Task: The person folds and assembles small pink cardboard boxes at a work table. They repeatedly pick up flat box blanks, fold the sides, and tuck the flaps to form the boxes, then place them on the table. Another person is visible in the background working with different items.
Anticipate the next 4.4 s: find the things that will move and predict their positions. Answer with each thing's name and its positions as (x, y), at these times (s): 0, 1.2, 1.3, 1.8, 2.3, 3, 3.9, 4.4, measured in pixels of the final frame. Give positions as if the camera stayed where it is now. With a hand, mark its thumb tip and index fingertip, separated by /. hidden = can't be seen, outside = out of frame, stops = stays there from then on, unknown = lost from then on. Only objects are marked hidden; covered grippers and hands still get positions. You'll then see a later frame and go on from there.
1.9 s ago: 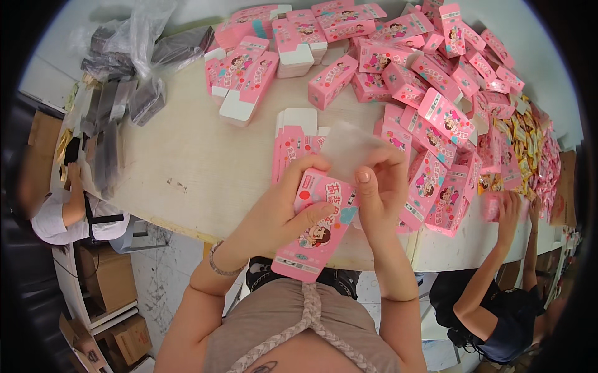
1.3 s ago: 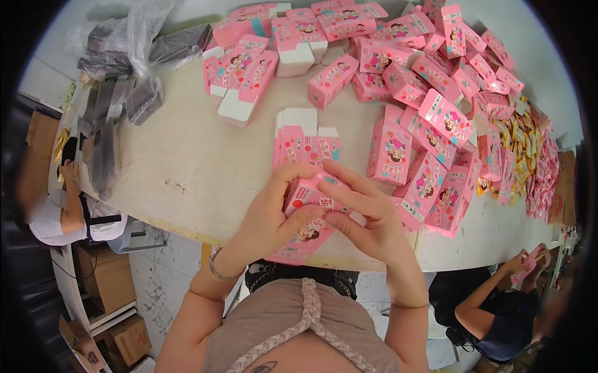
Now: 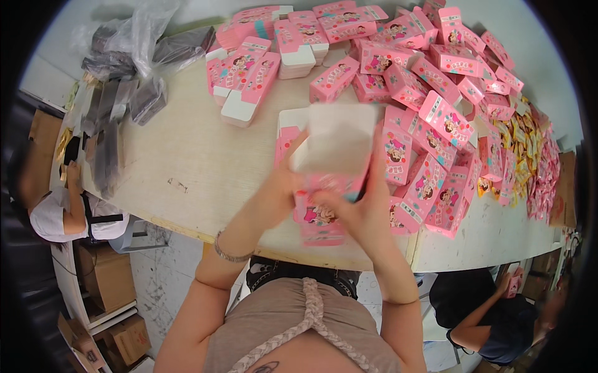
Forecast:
pink cardboard box: (327, 186) (483, 47) (503, 50) hidden hidden hidden hidden hidden
pink cardboard box: (288, 145) (288, 145) (309, 164) (303, 173) (318, 198) (303, 209) (494, 70) hidden
pink cardboard box: hidden hidden hidden (313, 154) (313, 154) (313, 154) (310, 163) (317, 192)
left hand: (322, 176)/(324, 141) (252, 149)/(243, 121) (263, 152)/(254, 127) (284, 151)/(290, 135) (331, 207)/(313, 159) (324, 214)/(302, 162) (285, 144)/(263, 129) (304, 166)/(306, 122)
right hand: (325, 185)/(363, 131) (393, 128)/(409, 100) (335, 158)/(363, 124) (327, 209)/(327, 173) (333, 185)/(346, 158) (324, 203)/(316, 175) (332, 173)/(345, 163) (316, 183)/(349, 132)

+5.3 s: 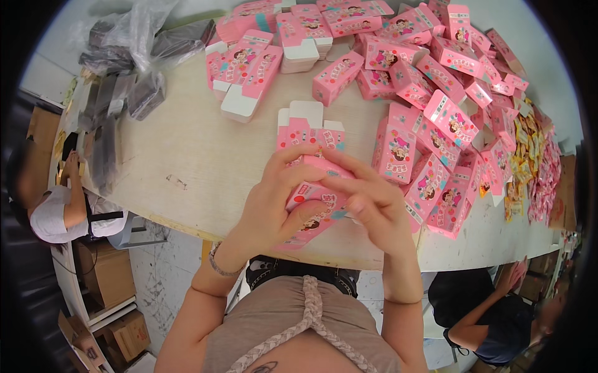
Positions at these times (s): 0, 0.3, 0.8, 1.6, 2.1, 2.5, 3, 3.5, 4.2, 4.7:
pink cardboard box: (313, 200) (453, 36) (461, 44) (461, 44) (461, 44) (461, 44) (461, 44) (461, 44) hidden hidden
pink cardboard box: (308, 138) (308, 138) (305, 169) (316, 207) (305, 206) (306, 201) (299, 224) (298, 229) (495, 60) hidden
pink cardboard box: hidden hidden (304, 141) (304, 141) (304, 141) (304, 141) (304, 141) (304, 141) (305, 164) (300, 167)
left hand: (322, 203)/(313, 156) (255, 145)/(236, 116) (283, 136)/(289, 124) (327, 209)/(300, 154) (322, 209)/(306, 163) (321, 212)/(301, 163) (317, 217)/(316, 171) (312, 208)/(316, 181) (273, 160)/(267, 135) (286, 145)/(276, 116)
right hand: (335, 200)/(329, 169) (358, 140)/(389, 117) (316, 198)/(322, 156) (338, 169)/(333, 152) (339, 193)/(327, 168) (348, 184)/(331, 162) (337, 198)/(327, 172) (329, 211)/(318, 181) (322, 169)/(340, 147) (313, 199)/(321, 151)

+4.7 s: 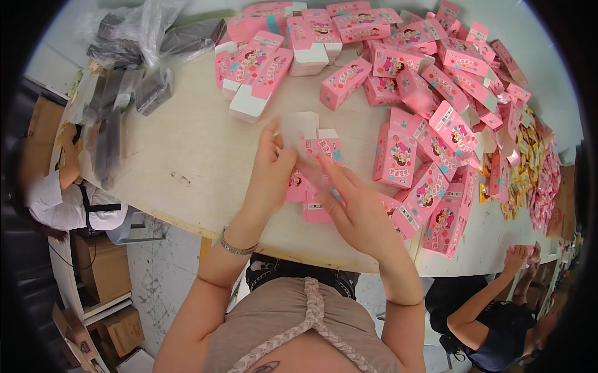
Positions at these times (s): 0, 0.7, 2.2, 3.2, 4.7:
pink cardboard box: (308, 168) (322, 220) (364, 35) stops
pink cardboard box: (323, 151) (323, 151) (310, 174) (321, 211) (465, 62)
pink cardboard box: hidden hidden hidden (311, 148) (319, 183)
left hand: (294, 147)/(284, 118) (331, 210)/(323, 164) (282, 147)/(272, 131) (331, 220)/(316, 161) (324, 188)/(294, 128)
right hand: (319, 200)/(329, 154) (371, 166)/(357, 157) (330, 194)/(333, 170) (353, 178)/(351, 163) (310, 194)/(353, 139)

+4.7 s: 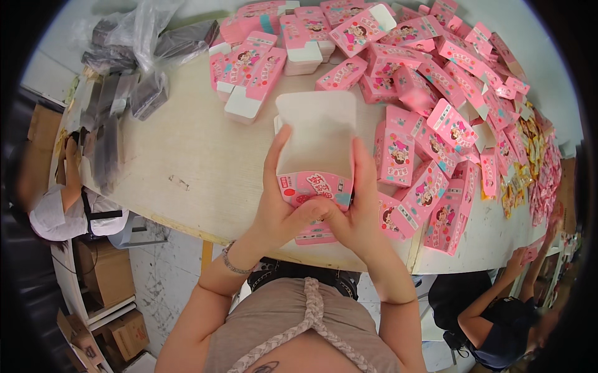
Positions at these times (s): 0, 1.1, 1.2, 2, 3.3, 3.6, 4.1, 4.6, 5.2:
pink cardboard box: (316, 186) (433, 51) (459, 40) (467, 57) hidden hidden hidden hidden hidden
pink cardboard box: hidden (311, 168) (311, 168) (321, 196) (435, 48) (421, 34) stops
pink cardboard box: hidden hidden hidden hidden (312, 166) (313, 164) (316, 181) (318, 217) (309, 209)
left hand: (322, 189)/(290, 129) (259, 155)/(238, 123) (250, 149)/(230, 120) (308, 161)/(296, 122) (256, 152)/(240, 124) (281, 158)/(268, 135) (294, 154)/(283, 119) (335, 207)/(311, 159) (318, 204)/(306, 163)
right hand: (309, 195)/(351, 139) (404, 125)/(416, 107) (411, 115)/(426, 101) (319, 181)/(351, 130) (440, 99)/(440, 94) (333, 168)/(347, 147) (312, 187)/(340, 130) (359, 157)/(353, 159) (323, 211)/(314, 179)

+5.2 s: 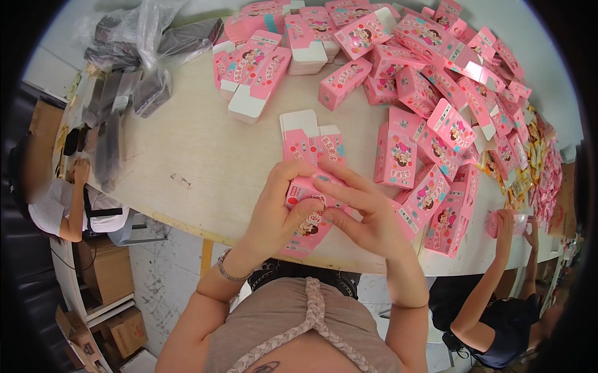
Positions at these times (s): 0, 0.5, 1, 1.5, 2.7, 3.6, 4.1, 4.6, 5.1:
pink cardboard box: (310, 210) (522, 75) hidden hidden hidden hidden hidden hidden hidden
pink cardboard box: (312, 149) (314, 164) (325, 193) (324, 218) (531, 93) hidden hidden hidden hidden
pink cardboard box: hidden hidden hidden (311, 147) (315, 165) (315, 216) (300, 218) (515, 67) hidden
pink cardboard box: hidden hidden hidden hidden hidden (311, 151) (311, 151) (313, 164) (315, 182)
stack of flat pink box blanks: (312, 153) (312, 153) (312, 153) (312, 153) (312, 153) (312, 153) (312, 153) (312, 153) (324, 159)
left hand: (320, 205)/(308, 163) (283, 165)/(275, 141) (305, 162)/(307, 130) (334, 210)/(325, 164) (280, 156)/(273, 141) (329, 216)/(309, 164) (303, 197)/(294, 164) (283, 161)/(268, 139) (298, 151)/(294, 120)
right hand: (324, 212)/(316, 179) (331, 174)/(351, 148) (321, 177)/(343, 141) (360, 158)/(360, 150) (329, 184)/(338, 160) (344, 165)/(341, 162) (332, 203)/(325, 175) (327, 170)/(346, 143) (317, 193)/(330, 144)

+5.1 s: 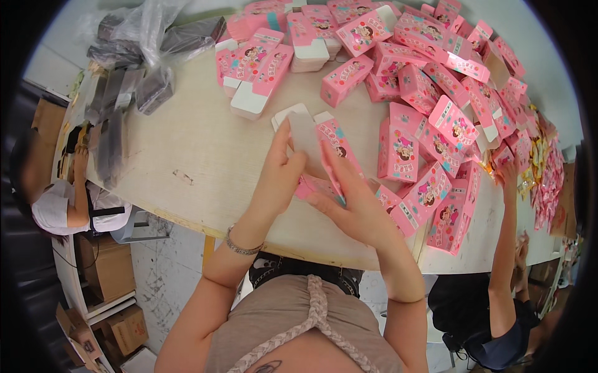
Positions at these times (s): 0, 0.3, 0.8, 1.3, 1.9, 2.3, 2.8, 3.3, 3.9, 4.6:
pink cardboard box: (318, 177) (329, 184) (328, 218) (311, 208) (457, 40) stops
pink cardboard box: (332, 145) (332, 145) (332, 145) (332, 145) (311, 158) (314, 181) (318, 212) (313, 207) (516, 66) (516, 66)
pink cardboard box: hidden hidden hidden hidden hidden (303, 146) (303, 146) (303, 146) (306, 161) (313, 171)
stack of flat pink box blanks: (327, 154) (313, 146) (313, 146) (313, 146) (313, 146) (313, 146) (313, 146) (313, 146) (308, 164) (312, 140)
left hand: (301, 147)/(297, 117) (336, 190)/(306, 129) (339, 211)/(323, 166) (324, 217)/(309, 166) (290, 160)/(278, 140) (299, 155)/(298, 135) (329, 203)/(318, 160) (327, 217)/(309, 159) (278, 156)/(259, 138) (287, 132)/(281, 114)
right hand: (319, 189)/(332, 140) (340, 170)/(364, 133) (368, 159)/(361, 130) (335, 209)/(326, 179) (327, 169)/(345, 144) (313, 196)/(319, 152) (337, 165)/(349, 146) (339, 184)/(337, 158) (318, 167)/(342, 131) (329, 183)/(333, 167)

